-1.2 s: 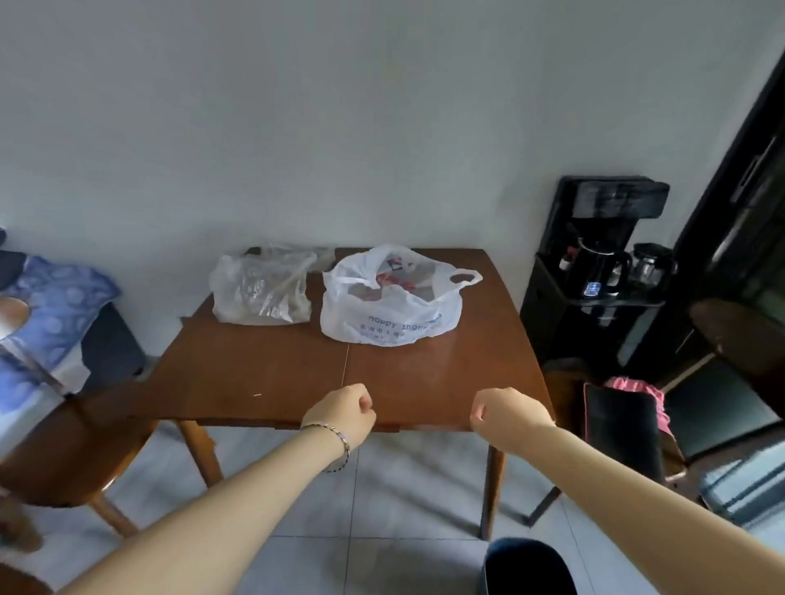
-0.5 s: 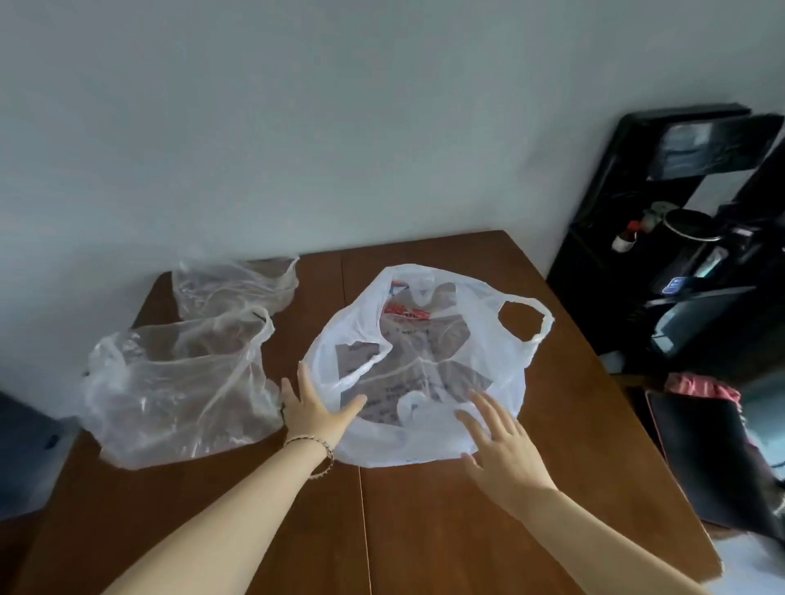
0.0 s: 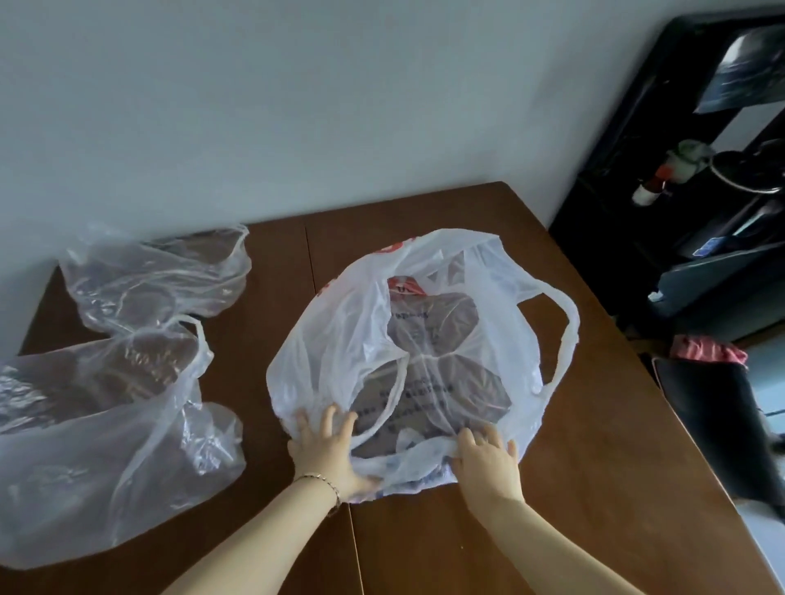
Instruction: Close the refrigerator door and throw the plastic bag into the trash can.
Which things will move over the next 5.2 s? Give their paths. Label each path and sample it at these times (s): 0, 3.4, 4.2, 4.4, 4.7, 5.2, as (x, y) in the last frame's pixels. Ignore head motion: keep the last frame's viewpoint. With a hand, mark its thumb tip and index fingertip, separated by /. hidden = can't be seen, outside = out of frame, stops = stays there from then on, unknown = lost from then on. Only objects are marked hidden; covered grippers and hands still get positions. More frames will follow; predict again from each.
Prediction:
white plastic bag with red print: (411, 362) outside outside outside outside outside
left hand: (376, 477)/(350, 414) outside outside outside outside outside
right hand: (452, 448)/(452, 430) outside outside outside outside outside

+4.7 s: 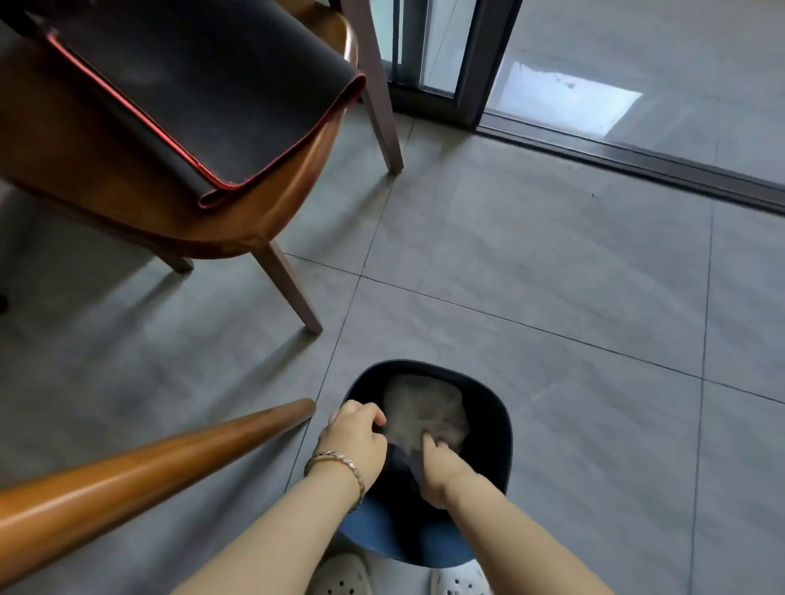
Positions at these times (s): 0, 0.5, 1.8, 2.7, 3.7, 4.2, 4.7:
left hand: (369, 429)/(382, 421) (301, 461)/(337, 446) unknown
right hand: (422, 479)/(430, 434) (549, 379)/(478, 347) unknown

